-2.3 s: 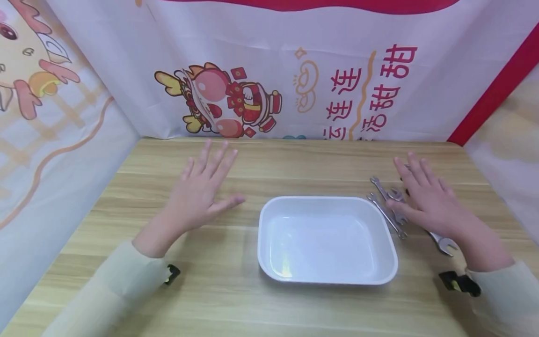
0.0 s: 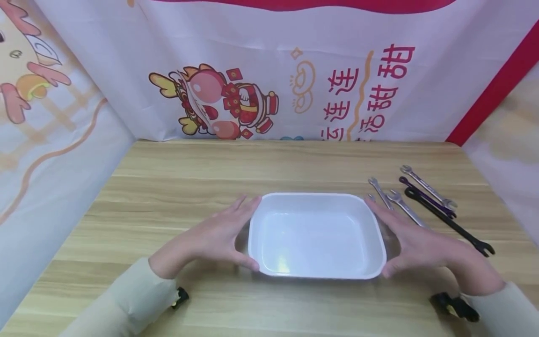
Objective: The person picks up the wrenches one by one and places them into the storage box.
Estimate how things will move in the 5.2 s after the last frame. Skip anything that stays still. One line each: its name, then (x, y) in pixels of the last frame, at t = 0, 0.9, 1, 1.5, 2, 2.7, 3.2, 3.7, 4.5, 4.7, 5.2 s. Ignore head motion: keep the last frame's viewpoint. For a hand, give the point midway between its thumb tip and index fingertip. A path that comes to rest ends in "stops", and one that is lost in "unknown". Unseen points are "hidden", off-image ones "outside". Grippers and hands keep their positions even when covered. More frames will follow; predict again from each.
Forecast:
white plastic storage box: (317, 236) (298, 219) (296, 217) (289, 207) stops
left hand: (258, 228) (245, 212) (243, 210) (237, 200) (234, 195) (247, 193) (248, 197) (248, 200) unknown
right hand: (366, 233) (345, 216) (342, 213) (332, 203) (326, 199) (328, 199) (328, 199) (330, 199) (335, 194) (346, 186) (366, 199)

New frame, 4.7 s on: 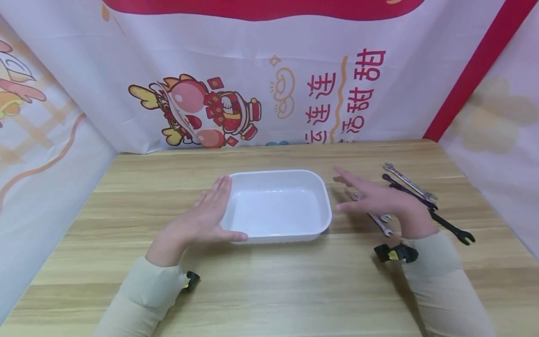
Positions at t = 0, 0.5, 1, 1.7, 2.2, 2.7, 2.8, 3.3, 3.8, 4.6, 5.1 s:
small silver wrench: (374, 217) (374, 217) (371, 214) (365, 218) (360, 217) (362, 219) (363, 219) (364, 218) (366, 213) (364, 201) (366, 193)
right hand: (330, 186) (350, 197) (360, 210) (352, 216) (351, 219) (351, 222) (352, 222) (352, 221) (351, 217) (350, 204) (351, 195)

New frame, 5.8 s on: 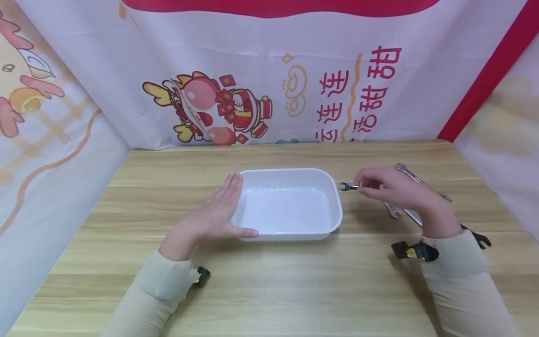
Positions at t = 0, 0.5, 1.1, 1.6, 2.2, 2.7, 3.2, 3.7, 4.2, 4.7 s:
small silver wrench: (366, 189) (354, 190) (335, 194) (318, 202) (301, 210) (296, 217) (297, 221) (298, 223) stops
right hand: (351, 192) (339, 192) (322, 196) (305, 205) (288, 213) (285, 220) (285, 224) (286, 226) stops

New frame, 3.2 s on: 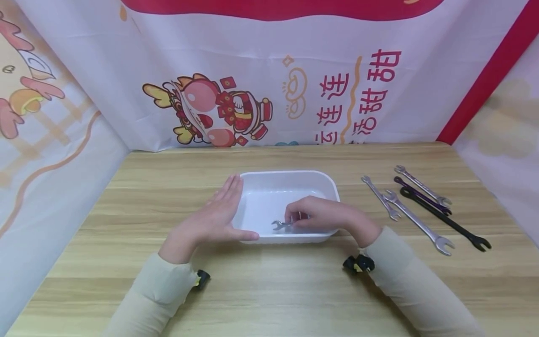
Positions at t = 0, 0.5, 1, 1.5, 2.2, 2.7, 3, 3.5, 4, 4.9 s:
right hand: (285, 227) (286, 228) (286, 230) (286, 232) (288, 231) (287, 229) (290, 225) (302, 217) (313, 207) (335, 190)

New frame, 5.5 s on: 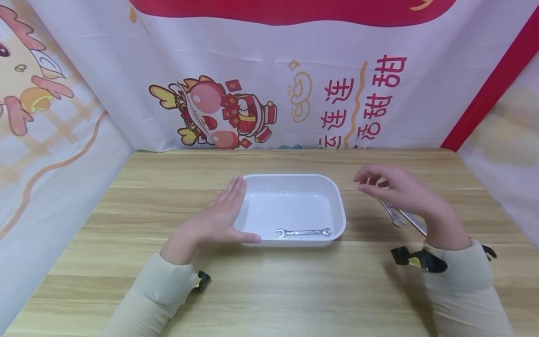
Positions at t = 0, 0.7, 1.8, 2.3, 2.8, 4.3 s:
right hand: (350, 187) (361, 185) (373, 193) (369, 195) (363, 200) (363, 206)

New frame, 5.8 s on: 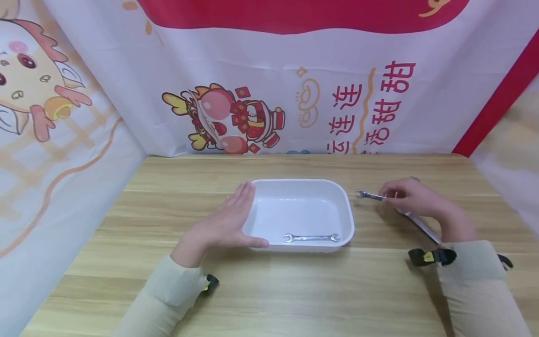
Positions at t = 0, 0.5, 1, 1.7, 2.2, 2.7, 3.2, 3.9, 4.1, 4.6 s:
small silver wrench: (387, 199) (384, 195) (383, 193) (378, 191) (367, 189) (352, 193) (334, 198) (313, 209) (310, 212) (306, 220)
right hand: (375, 201) (373, 197) (371, 195) (367, 193) (356, 192) (343, 194) (326, 201) (306, 211) (302, 215) (298, 223)

